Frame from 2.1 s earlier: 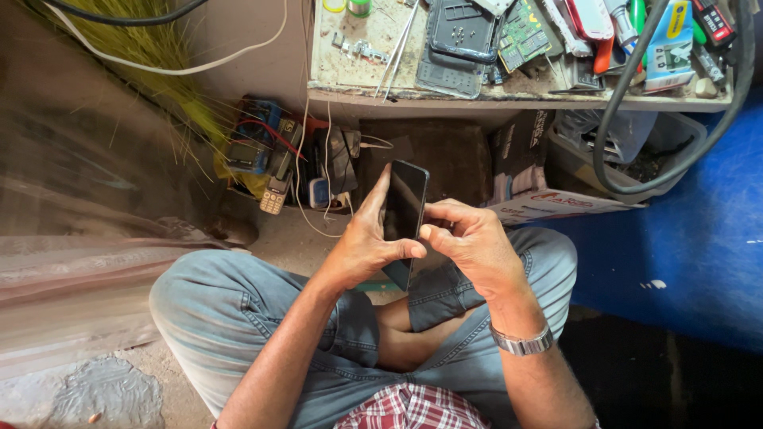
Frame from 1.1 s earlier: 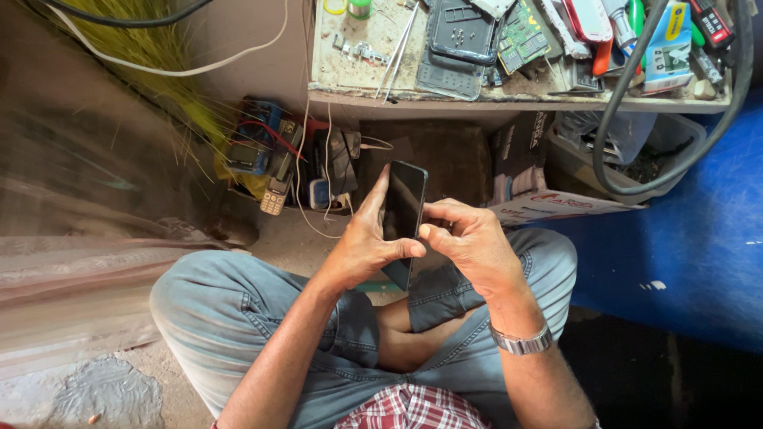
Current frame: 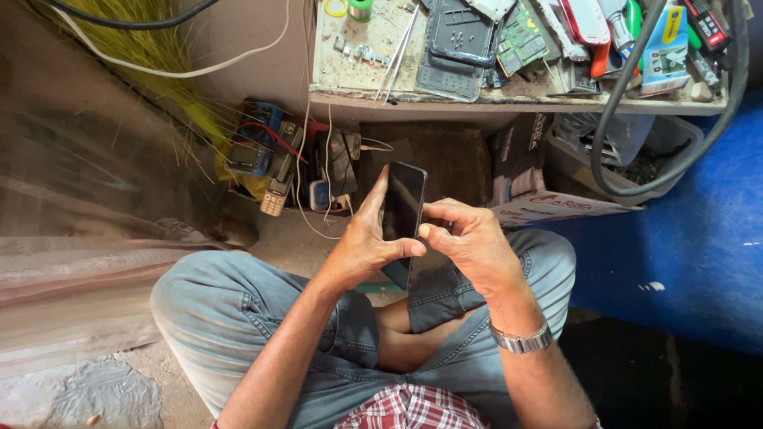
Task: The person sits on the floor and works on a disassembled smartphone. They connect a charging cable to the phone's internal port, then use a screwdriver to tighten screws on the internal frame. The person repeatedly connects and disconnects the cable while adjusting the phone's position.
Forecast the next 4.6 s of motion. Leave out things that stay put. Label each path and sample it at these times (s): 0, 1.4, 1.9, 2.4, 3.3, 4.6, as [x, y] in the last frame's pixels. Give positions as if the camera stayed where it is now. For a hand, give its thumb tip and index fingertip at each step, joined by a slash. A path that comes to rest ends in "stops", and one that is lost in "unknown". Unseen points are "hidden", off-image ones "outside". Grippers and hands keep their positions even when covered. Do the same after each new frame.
smartphone with back cover removed: [403, 224] [261, 186] [258, 189] [274, 194] [267, 191] [295, 200]
white charging cable: [305, 220] [305, 220] [305, 220] [305, 220] [305, 220] [344, 246]
thin white cable: [328, 167] [328, 167] [326, 179] [325, 168] [367, 197] [409, 182]
left hand: [426, 255]/[387, 166] [249, 169]/[255, 144] [245, 171]/[253, 147] [277, 178]/[278, 154] [236, 162]/[269, 151] [288, 170]/[316, 168]
right hand: [421, 231]/[413, 215] [374, 211]/[373, 214] [328, 225]/[330, 209] [350, 174]/[346, 177] [407, 213]/[390, 208] [344, 215]/[350, 221]

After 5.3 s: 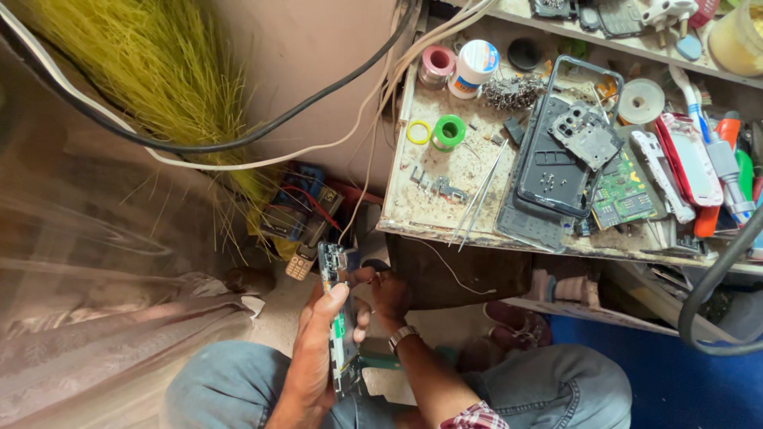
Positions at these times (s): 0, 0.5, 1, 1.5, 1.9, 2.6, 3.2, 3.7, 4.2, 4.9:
smartphone with back cover removed: [340, 318] [341, 316] [343, 319] [333, 306] [324, 310] [318, 315] [320, 314] [320, 310] [324, 310] [308, 318]
white charging cable: [353, 220] [354, 222] [355, 222] [390, 342] [423, 398] outside outside outside outside [369, 418]
left hand: [338, 288]/[364, 277] [339, 286]/[365, 274] [340, 287]/[367, 275] [331, 282]/[356, 264] [310, 297]/[326, 249] [294, 305]/[313, 254] [295, 303]/[313, 255] [293, 298]/[313, 253] [292, 292]/[316, 258] [286, 316]/[301, 261]
right hand: [372, 275]/[379, 277] [373, 276]/[379, 279] [375, 278]/[382, 281] [386, 282]/[387, 279] [418, 334]/[413, 325] [389, 386]/[384, 370] [386, 386]/[387, 368] [383, 388]/[386, 371] [373, 384]/[380, 368] [367, 379]/[376, 369]

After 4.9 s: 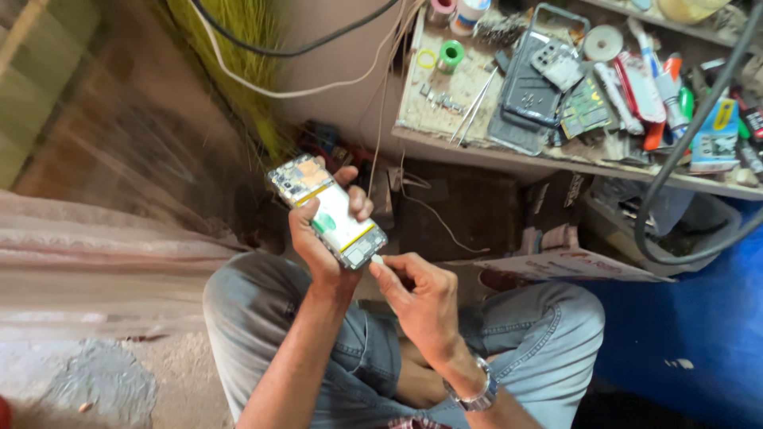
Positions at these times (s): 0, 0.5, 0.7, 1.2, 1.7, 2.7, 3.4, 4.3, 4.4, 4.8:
smartphone with back cover removed: [328, 212] [321, 212] [325, 216] [352, 205] stops
white charging cable: [381, 267] [376, 266] [384, 317] [392, 333] stops
left hand: [311, 203]/[324, 165] [310, 202]/[345, 182] [326, 197]/[326, 180] [339, 189]/[318, 162] [343, 187]/[326, 165] [342, 188]/[332, 169] [344, 188]/[334, 169] [324, 184]/[330, 163] stops
right hand: [375, 265]/[382, 261] [371, 268]/[378, 264] [368, 275]/[384, 241] [385, 252]/[378, 237] [387, 247]/[376, 239] stops

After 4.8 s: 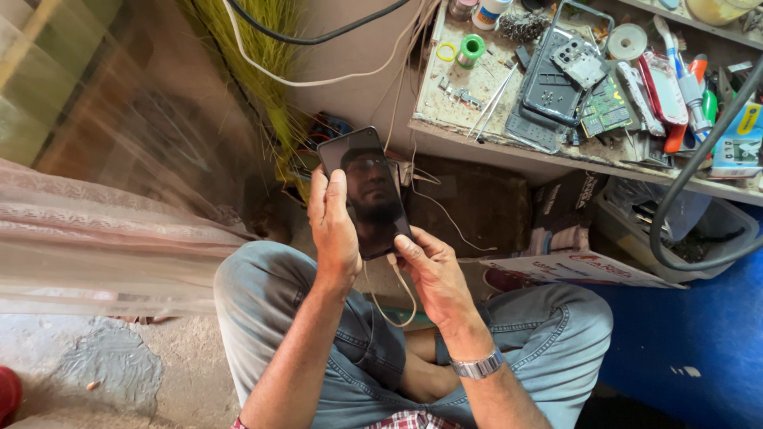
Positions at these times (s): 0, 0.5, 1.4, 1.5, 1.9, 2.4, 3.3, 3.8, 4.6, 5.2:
smartphone with back cover removed: [365, 193] [366, 194] [336, 210] [330, 209] [324, 210] [334, 213] [357, 207] [356, 209] [355, 213] [385, 202]
white charging cable: [403, 324] [402, 325] [391, 206] [390, 224] [388, 337] [384, 332] [408, 326] [412, 323] [410, 323] [408, 364]
left hand: [336, 174]/[343, 155] [335, 175]/[341, 154] [280, 181]/[344, 140] [263, 181]/[344, 135] [257, 177]/[343, 136] [267, 181]/[359, 139] [356, 189]/[365, 168] [351, 193]/[361, 169] [352, 195]/[360, 170] [392, 221]/[384, 156]
right hand: [400, 242]/[389, 232] [397, 242]/[387, 231] [352, 276]/[366, 247] [342, 288]/[361, 253] [401, 248]/[391, 238] [389, 258]/[383, 254] [406, 253]/[404, 245] [406, 253]/[403, 247] [402, 254]/[400, 249] [415, 245]/[398, 249]

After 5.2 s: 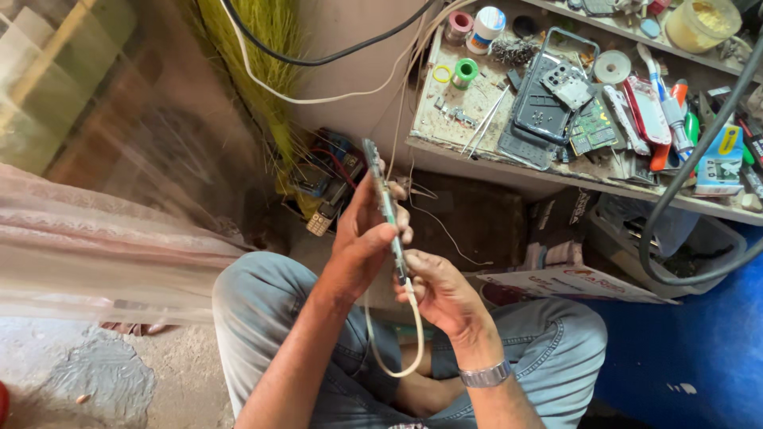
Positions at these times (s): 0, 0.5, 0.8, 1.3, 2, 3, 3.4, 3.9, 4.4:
smartphone with back cover removed: [385, 211] [383, 204] [360, 207] [341, 209] stops
white charging cable: [405, 372] [399, 346] [388, 353] [363, 354] [364, 357] [355, 365] [356, 365] [373, 347] [372, 344]
left hand: [391, 229]/[385, 167] [415, 220]/[343, 161] [350, 202]/[367, 162] [307, 197]/[370, 158] [309, 195]/[369, 163] [312, 205]/[376, 165] [310, 205]/[375, 161] [317, 214]/[372, 156] [318, 216]/[373, 157]
right hand: [414, 254]/[397, 258] [412, 259]/[400, 253] [402, 267]/[392, 255] [394, 274]/[392, 257] [395, 273]/[399, 257] [395, 281]/[398, 264] [395, 282]/[399, 265] [394, 276]/[394, 262] [393, 274]/[392, 262]

